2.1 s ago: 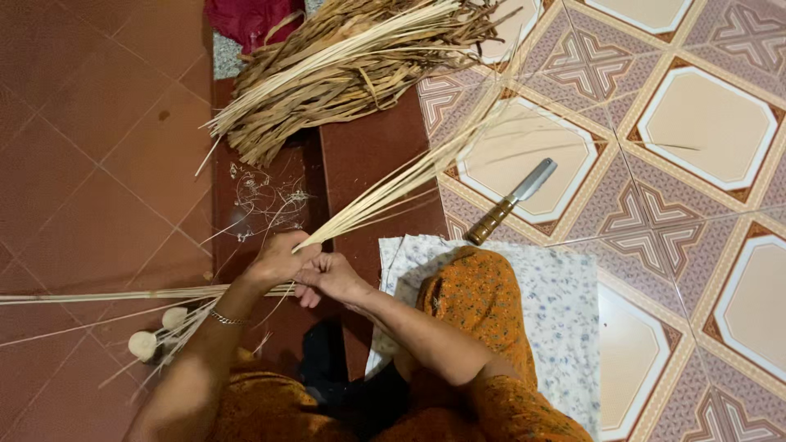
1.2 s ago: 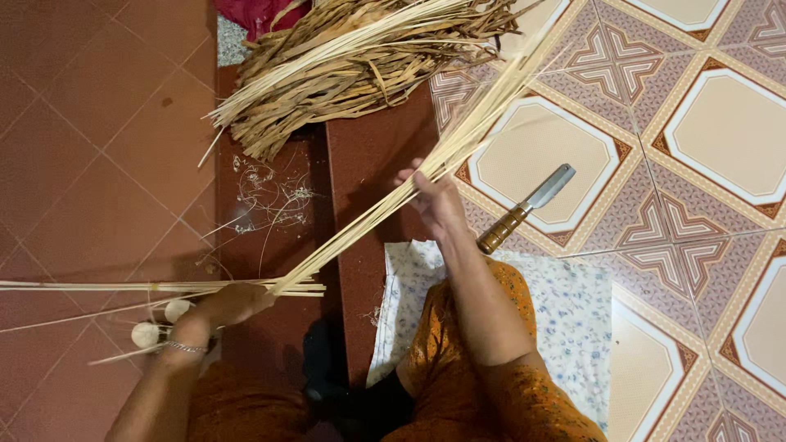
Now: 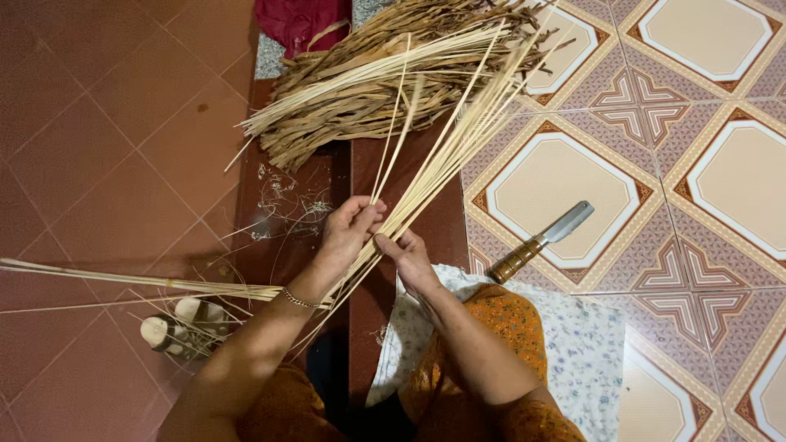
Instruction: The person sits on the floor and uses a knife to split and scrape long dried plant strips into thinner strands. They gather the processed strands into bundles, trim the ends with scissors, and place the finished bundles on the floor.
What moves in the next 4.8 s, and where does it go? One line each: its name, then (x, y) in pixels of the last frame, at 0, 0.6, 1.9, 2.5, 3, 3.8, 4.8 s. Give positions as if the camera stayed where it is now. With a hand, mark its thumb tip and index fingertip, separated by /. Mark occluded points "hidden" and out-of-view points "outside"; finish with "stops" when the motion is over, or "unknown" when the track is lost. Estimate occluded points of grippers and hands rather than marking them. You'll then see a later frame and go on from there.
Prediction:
bundle of thin pale plant strips: (411, 203) (403, 216) (400, 216) (390, 230) (386, 234) (384, 237) (372, 221)
left hand: (373, 209)/(380, 206) (377, 200)/(375, 189) (359, 200)/(366, 205) (381, 218)/(384, 235) (379, 224)/(377, 235) (375, 236)/(372, 221) (378, 232)/(369, 230)
right hand: (379, 238)/(374, 228) (357, 262)/(352, 255) (344, 274)/(342, 273) (339, 298)/(344, 261) (401, 215)/(399, 209) (410, 207)/(406, 205) (389, 302)/(376, 299)

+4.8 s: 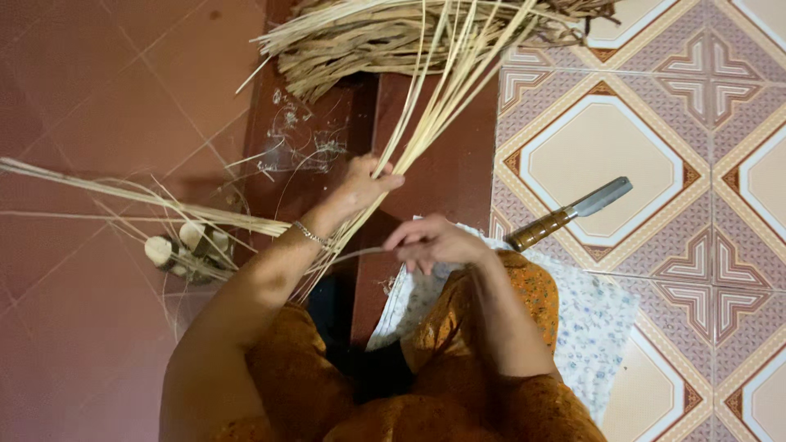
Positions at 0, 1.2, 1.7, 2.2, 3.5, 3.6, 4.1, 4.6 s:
bundle of thin pale plant strips: (395, 169) (414, 225) (402, 226) (402, 224) (451, 200) (454, 192) (410, 206) (363, 234)
left hand: (401, 182)/(391, 179) (439, 239)/(439, 231) (414, 201)/(420, 214) (407, 193)/(415, 191) (458, 212)/(456, 203) (451, 206)/(450, 196) (396, 225)/(405, 224) (361, 239)/(370, 245)
right hand: (407, 259)/(393, 253) (488, 154)/(469, 157) (465, 160)/(482, 147) (447, 165)/(440, 164) (490, 180)/(485, 175) (497, 172)/(494, 171) (475, 166)/(479, 174) (664, 88)/(683, 13)

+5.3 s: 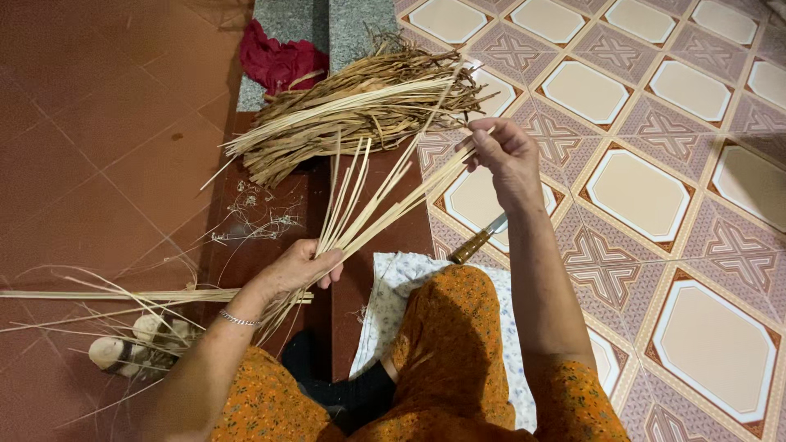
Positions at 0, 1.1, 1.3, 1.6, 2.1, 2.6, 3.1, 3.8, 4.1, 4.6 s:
bundle of thin pale plant strips: (334, 252) (339, 254) (339, 257) (339, 258) (341, 262) stops
left hand: (340, 254)/(337, 272) (357, 256)/(356, 267) (359, 261)/(359, 271) (361, 263)/(360, 273) (363, 254)/(360, 272) (364, 251)/(368, 262) (364, 254)/(363, 268) (362, 249)/(371, 263) (363, 247)/(372, 266) (366, 249)/(367, 276)
right hand: (477, 132)/(474, 129) (451, 162)/(433, 162) (488, 117)/(479, 106) (487, 127)/(486, 133) (473, 156)/(477, 156) (420, 207)/(426, 186) (428, 197)/(423, 188) (404, 213)/(407, 205) (401, 217)/(398, 203) (408, 212)/(410, 212)

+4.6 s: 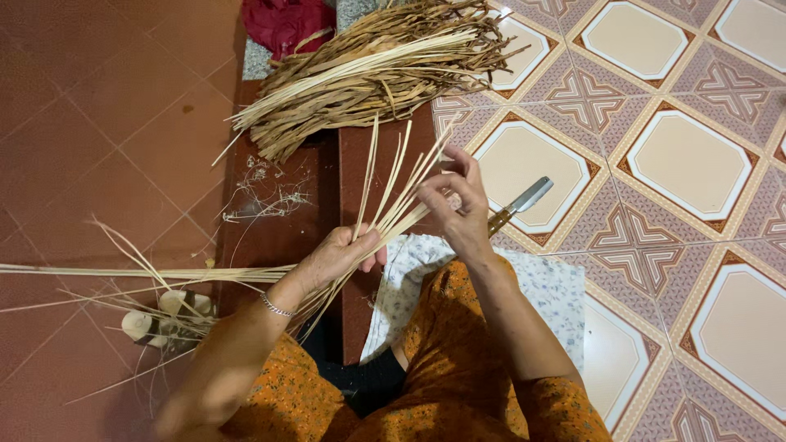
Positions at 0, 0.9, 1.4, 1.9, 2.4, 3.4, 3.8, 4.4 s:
bundle of thin pale plant strips: (351, 252) (350, 258) (348, 257) (347, 256) (348, 263) (353, 267) stops
left hand: (378, 232)/(380, 260) (378, 246)/(375, 266) (375, 244)/(383, 253) (376, 241)/(375, 259) (382, 250)/(378, 268) (387, 254)/(384, 272) (389, 256)/(389, 271) (389, 258)/(380, 280)
right hand: (422, 193)/(425, 192) (461, 151)/(457, 133) (445, 168)/(433, 159) (433, 188)/(420, 173) (426, 173)/(418, 161) (394, 203)/(394, 193) (427, 164)/(423, 161) (400, 194)/(393, 188)

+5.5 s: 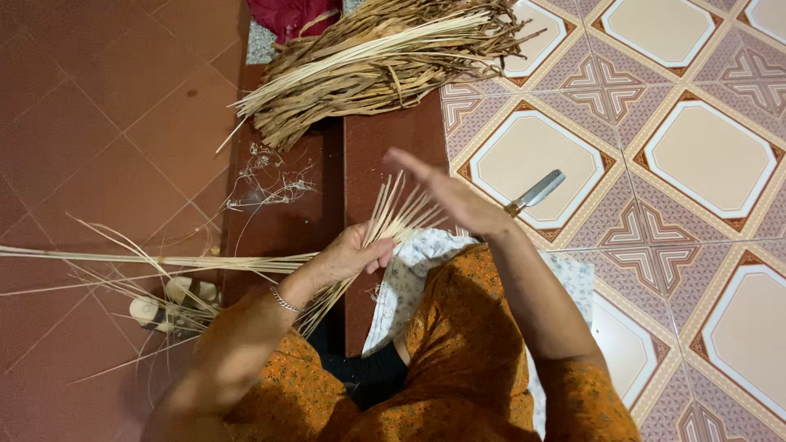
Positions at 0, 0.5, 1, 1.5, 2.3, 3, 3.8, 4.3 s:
bundle of thin pale plant strips: (354, 255) (354, 258) (354, 258) (354, 262) (346, 256) (361, 223) (433, 192) (344, 195)
left hand: (390, 241)/(389, 251) (392, 243)/(400, 252) (394, 245)/(400, 258) (397, 248)/(381, 273) (390, 246)/(383, 246) (358, 252)/(358, 234) (273, 257)/(275, 253) (102, 221)/(80, 208)
right hand: (447, 167)/(404, 140) (462, 161)/(416, 128) (442, 162)/(388, 140) (407, 186)/(366, 157) (442, 199)/(422, 169) (450, 130)/(439, 148) (675, 81)/(659, 94) (687, 115)/(679, 128)

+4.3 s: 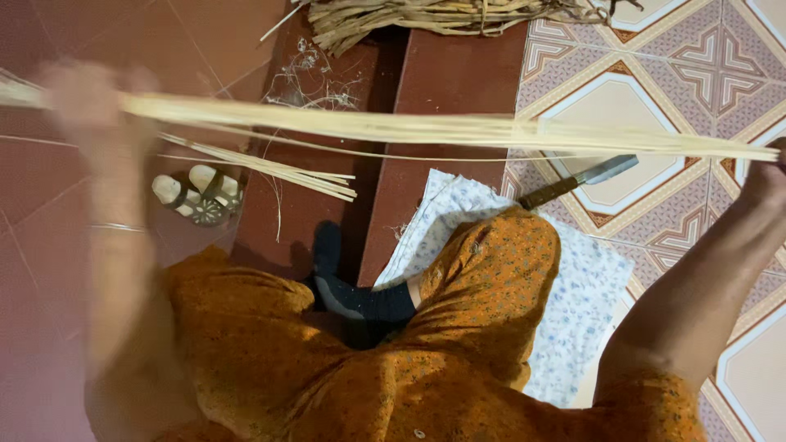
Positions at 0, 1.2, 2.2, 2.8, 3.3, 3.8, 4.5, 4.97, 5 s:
bundle of thin pale plant strips: (387, 126) (506, 174) (450, 159) (428, 156) (428, 152) (433, 174) (446, 176) (432, 178) (431, 178)
left hand: (124, 97)/(102, 77) (384, 200)/(391, 196) (390, 184)/(390, 183) (376, 180)/(376, 190) (375, 183)/(377, 188) (389, 195)/(385, 194) (397, 190)/(399, 194) stops
right hand: outside outside (477, 174)/(462, 179) (494, 147)/(498, 153) (507, 145)/(504, 135) (480, 149)/(483, 142) (487, 141)/(484, 133) (414, 197)/(412, 176) (415, 198)/(411, 175)

